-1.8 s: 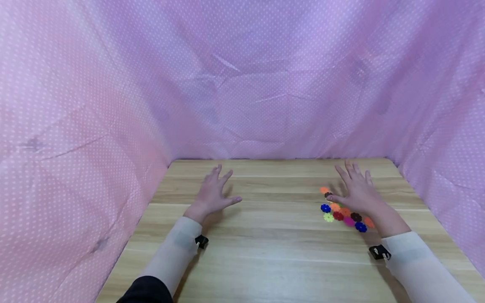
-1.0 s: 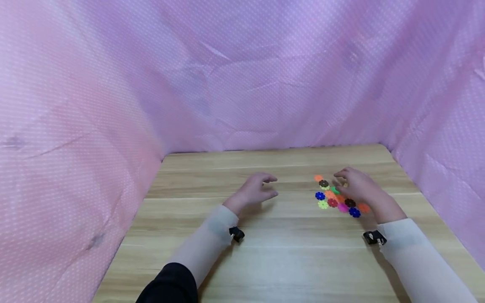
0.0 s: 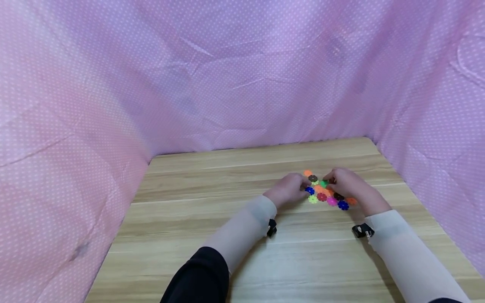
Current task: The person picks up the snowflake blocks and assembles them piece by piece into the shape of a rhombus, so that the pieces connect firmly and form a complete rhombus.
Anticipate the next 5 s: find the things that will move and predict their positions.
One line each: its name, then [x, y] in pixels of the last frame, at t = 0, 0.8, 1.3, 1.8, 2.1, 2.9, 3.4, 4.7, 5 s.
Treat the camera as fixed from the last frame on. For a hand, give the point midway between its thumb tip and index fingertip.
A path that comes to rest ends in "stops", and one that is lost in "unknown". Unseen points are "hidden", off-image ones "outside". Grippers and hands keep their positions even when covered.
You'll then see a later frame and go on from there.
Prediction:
blue snowflake block: [310, 191] [309, 190] [301, 189] [282, 179] [274, 181] [272, 182] stops
light green snowflake block: [323, 183] [322, 184] [325, 184] [304, 176] [288, 177] [277, 181] stops
left hand: [311, 192] [310, 192] [299, 189] [280, 180] [273, 183] [270, 184] stops
right hand: [326, 186] [323, 187] [324, 187] [304, 177] [289, 177] [279, 182] [278, 184] [304, 173] [304, 174]

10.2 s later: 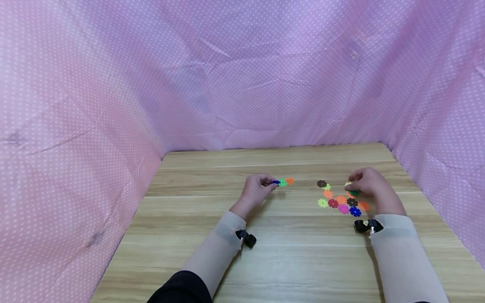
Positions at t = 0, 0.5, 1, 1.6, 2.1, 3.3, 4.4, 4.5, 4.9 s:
blue snowflake block: [276, 182] [276, 182] [275, 181] [274, 180] [275, 180] [276, 182] [275, 201] [274, 204] [271, 205]
light green snowflake block: [283, 183] [282, 183] [281, 181] [281, 181] [281, 181] [283, 183] [281, 197] [280, 199] [277, 200]
orange snowflake block: [290, 181] [290, 181] [289, 180] [288, 179] [288, 180] [289, 183] [285, 193] [284, 194] [282, 195]
teal green snowflake block: [354, 192] [349, 187] [345, 183] [323, 176] [309, 175] [295, 181] [289, 189] stops
right hand: [348, 185] [351, 190] [346, 183] [325, 177] [310, 177] [297, 182] [291, 189] stops

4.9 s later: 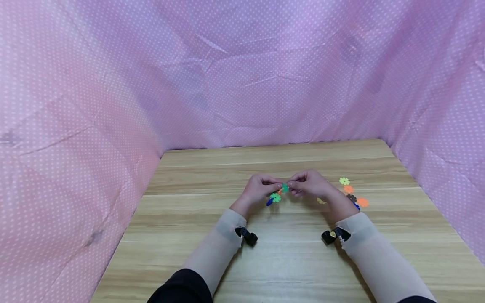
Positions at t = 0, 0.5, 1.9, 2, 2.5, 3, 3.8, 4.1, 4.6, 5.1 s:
yellow snowflake block: [344, 181] hidden [342, 180] [341, 180] [317, 171] [296, 177] [286, 181] stops
right hand: [288, 186] [317, 171] [342, 182] [341, 180] [318, 170] [298, 177] [288, 182] [287, 183] [286, 182] [302, 176]

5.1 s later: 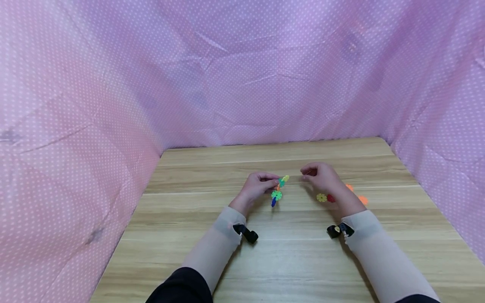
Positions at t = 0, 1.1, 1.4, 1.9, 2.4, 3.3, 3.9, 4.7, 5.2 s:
blue snowflake block: [274, 202] [273, 203] [273, 203] [273, 204] [272, 205] [270, 205] [271, 208] [287, 217] [288, 221]
light green snowflake block: [277, 195] [276, 196] [276, 196] [276, 198] [276, 198] [273, 198] [274, 201] [286, 208] [285, 213]
orange snowflake block: [278, 188] [278, 189] [278, 189] [279, 190] [279, 191] [277, 191] [277, 194] [285, 201] [284, 205]
teal green snowflake block: [282, 183] [282, 183] [281, 183] [283, 185] [283, 186] [281, 186] [281, 189] [282, 194] [280, 198]
yellow snowflake block: [286, 178] [286, 179] [286, 179] [288, 180] [287, 181] [286, 182] [285, 184] [285, 187] [283, 190]
brown snowflake block: hidden [314, 174] [307, 175] [295, 176] [293, 177] [291, 179] [290, 180] [286, 183] [287, 185]
right hand: [302, 175] [314, 176] [307, 175] [297, 176] [295, 177] [292, 179] [290, 180] [290, 182] [288, 184]

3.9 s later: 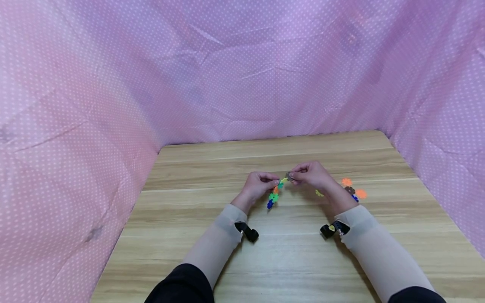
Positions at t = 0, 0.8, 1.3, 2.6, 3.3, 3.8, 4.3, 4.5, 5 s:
blue snowflake block: [271, 205] [287, 214] [287, 218] [285, 216] [283, 219] [281, 221] [278, 222] stops
light green snowflake block: [274, 198] [285, 205] [285, 209] [283, 207] [282, 210] [281, 212] stops
orange snowflake block: [277, 190] [284, 197] [283, 201] [281, 199] [280, 203] stops
teal green snowflake block: [280, 185] [282, 190] [280, 194] [277, 192] [278, 195] stops
yellow snowflake block: [284, 180] [284, 183] [283, 187] [280, 185] [282, 187] stops
brown snowflake block: [289, 176] [285, 179] [286, 182] [283, 181] [285, 183] stops
yellow snowflake block: hidden hidden [325, 173] [322, 175] [301, 174] [292, 180] [289, 181] stops
right hand: [289, 176] [289, 179] [287, 180] [323, 176] [304, 173] [294, 179] [290, 181] stops

